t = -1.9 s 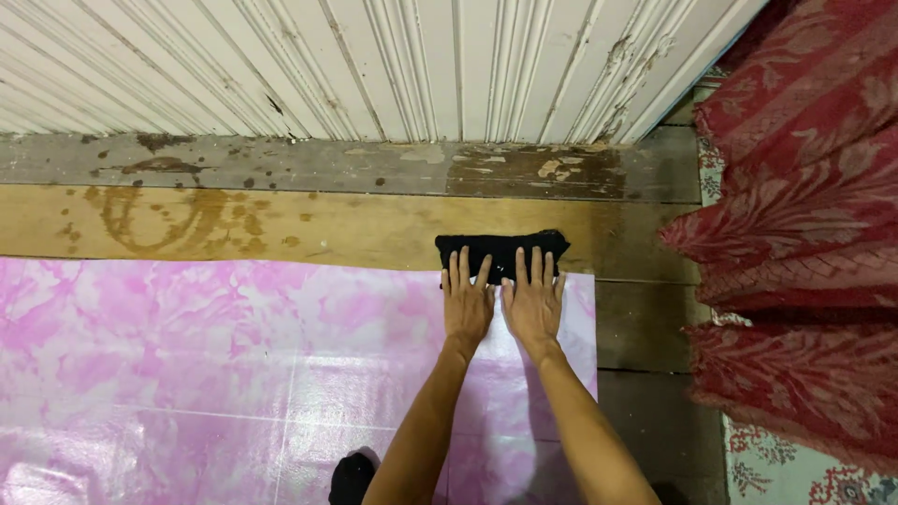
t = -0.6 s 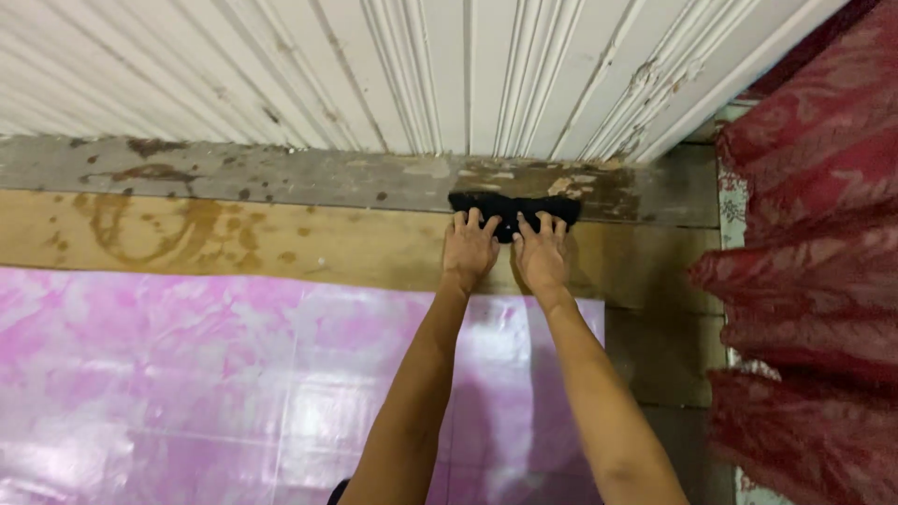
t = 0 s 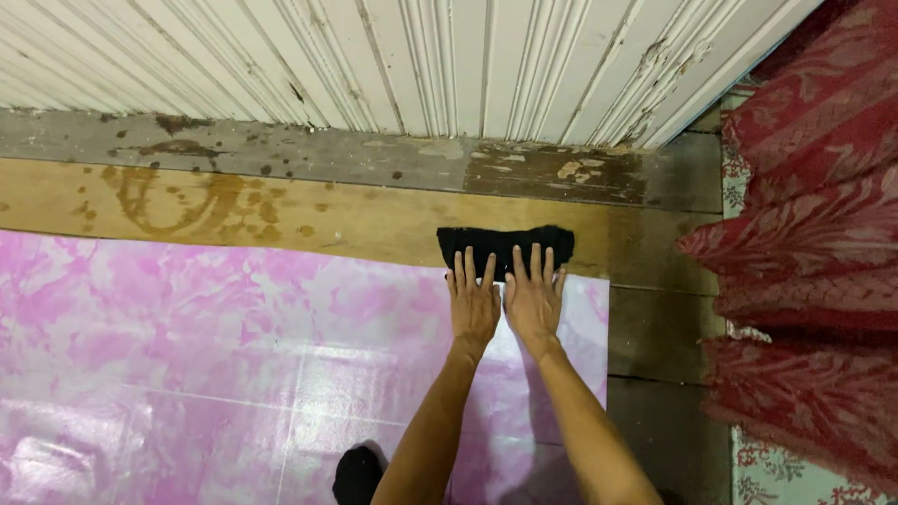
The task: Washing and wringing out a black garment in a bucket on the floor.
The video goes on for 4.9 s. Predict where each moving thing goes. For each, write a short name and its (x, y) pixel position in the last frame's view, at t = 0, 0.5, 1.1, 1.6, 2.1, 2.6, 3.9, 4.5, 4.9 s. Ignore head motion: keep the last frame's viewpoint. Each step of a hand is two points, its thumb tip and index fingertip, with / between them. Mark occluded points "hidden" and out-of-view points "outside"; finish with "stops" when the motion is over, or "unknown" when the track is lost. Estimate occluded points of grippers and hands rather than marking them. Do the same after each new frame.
black cloth garment: (505, 250) (516, 172) (527, 177) (569, 259) (582, 215) (589, 164) (593, 229) (600, 162) (597, 192)
left hand: (496, 286)/(491, 255) (501, 202)/(505, 167) (513, 207)/(518, 180) (551, 287)/(554, 268) (561, 246)/(571, 214) (572, 195)/(577, 162) (576, 262)/(576, 227) (581, 190)/(587, 160) (576, 229)/(576, 205)
right hand: (508, 277)/(518, 248) (515, 194)/(527, 166) (531, 196)/(535, 180) (578, 276)/(587, 264) (582, 236)/(598, 206) (592, 179)/(604, 148) (589, 248)/(609, 220) (595, 177)/(612, 148) (597, 223)/(609, 197)

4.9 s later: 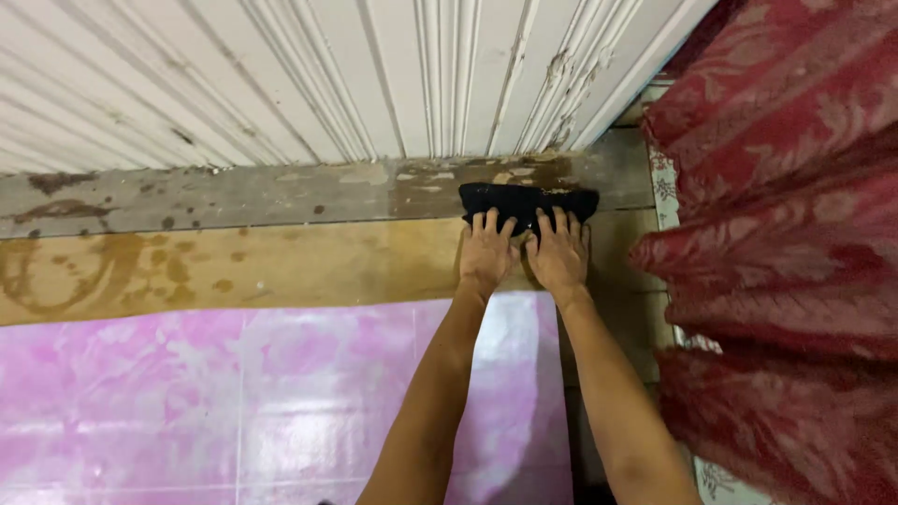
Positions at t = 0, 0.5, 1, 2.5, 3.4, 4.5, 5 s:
black cloth garment: (528, 206) (523, 294) (517, 212) (453, 288) (438, 186) (426, 254) (421, 184)
left hand: (513, 247)/(510, 220) (513, 342)/(505, 308) (503, 242)/(499, 212) (439, 322)/(431, 288) (421, 211)/(416, 184) (413, 285)/(405, 251) (413, 215)/(402, 180)
right hand: (532, 238)/(540, 210) (530, 315)/(541, 292) (510, 234)/(531, 201) (449, 315)/(464, 279) (435, 204)/(445, 175) (426, 287)/(436, 250) (422, 207)/(428, 172)

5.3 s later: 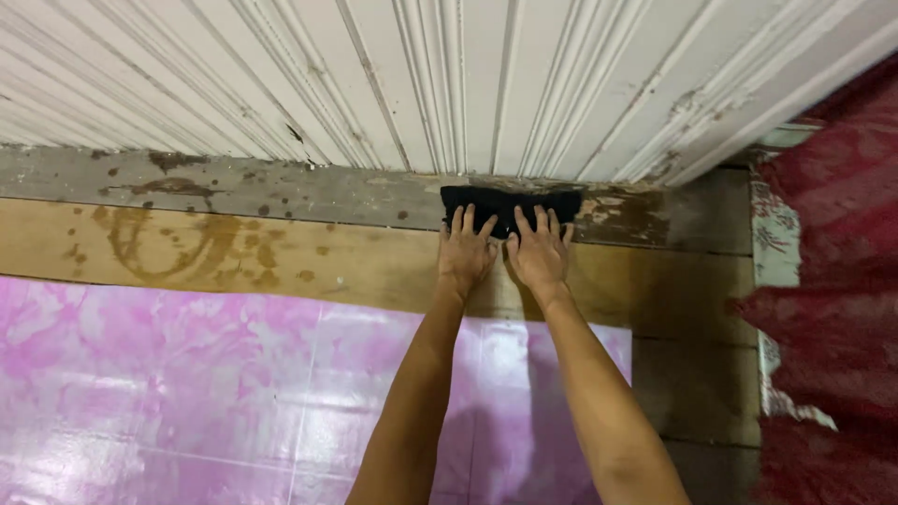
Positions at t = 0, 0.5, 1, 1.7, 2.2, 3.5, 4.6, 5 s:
black cloth garment: (509, 209) (500, 311) (502, 259) (510, 207) (545, 319) (573, 229) (605, 231) (607, 204)
left hand: (494, 246)/(494, 214) (481, 342)/(476, 322) (486, 289)/(486, 256) (498, 239)/(496, 208) (529, 353)/(526, 325) (552, 268)/(555, 236) (589, 264)/(587, 224) (594, 235)/(593, 200)
right hand: (512, 237)/(518, 207) (505, 343)/(512, 317) (500, 291)/(513, 256) (512, 242)/(519, 210) (551, 351)/(561, 324) (580, 263)/(587, 233) (604, 259)/(625, 224) (609, 224)/(627, 189)

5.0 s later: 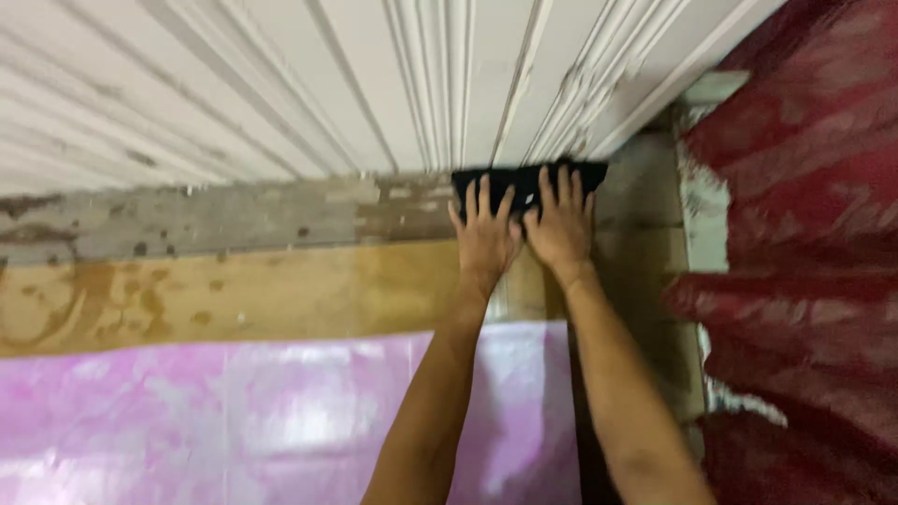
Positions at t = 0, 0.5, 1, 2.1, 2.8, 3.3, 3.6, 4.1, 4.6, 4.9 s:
black cloth garment: (526, 189) (526, 266) (490, 322) (478, 214) (445, 330) (429, 214) (426, 200) (416, 281) (400, 348) (402, 274)
left hand: (516, 226)/(510, 188) (511, 306)/(503, 284) (473, 363)/(463, 325) (461, 253)/(456, 216) (428, 363)/(420, 330) (414, 246)/(403, 211) (416, 233)/(402, 194) (404, 316)/(397, 291) (387, 382)/(375, 346) (386, 306)/(378, 268)
right hand: (532, 212)/(546, 169) (532, 307)/(541, 273) (502, 355)/(513, 316) (483, 255)/(489, 214) (453, 362)/(462, 323) (435, 241)/(441, 200) (428, 230)/(436, 187) (425, 327)/(429, 286) (402, 385)/(412, 343) (405, 306)/(411, 266)

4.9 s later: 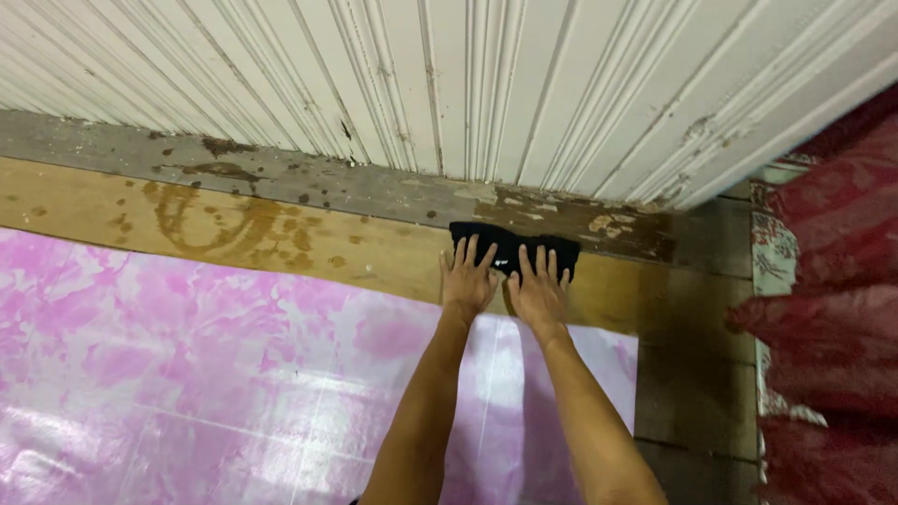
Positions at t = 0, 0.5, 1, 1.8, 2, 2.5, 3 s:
black cloth garment: (514, 251) (518, 200) (510, 246) (511, 258) (516, 222) (518, 209) (507, 289)
left hand: (493, 275)/(493, 244) (504, 221)/(502, 192) (488, 279)/(492, 251) (490, 285)/(492, 254) (500, 246)/(499, 219) (499, 239)/(501, 209) (475, 315)/(486, 292)
right hand: (512, 275)/(523, 246) (513, 221)/(527, 194) (506, 284)/(517, 252) (509, 282)/(521, 252) (516, 243)/(526, 215) (519, 236)/(525, 206) (522, 325)/(515, 294)

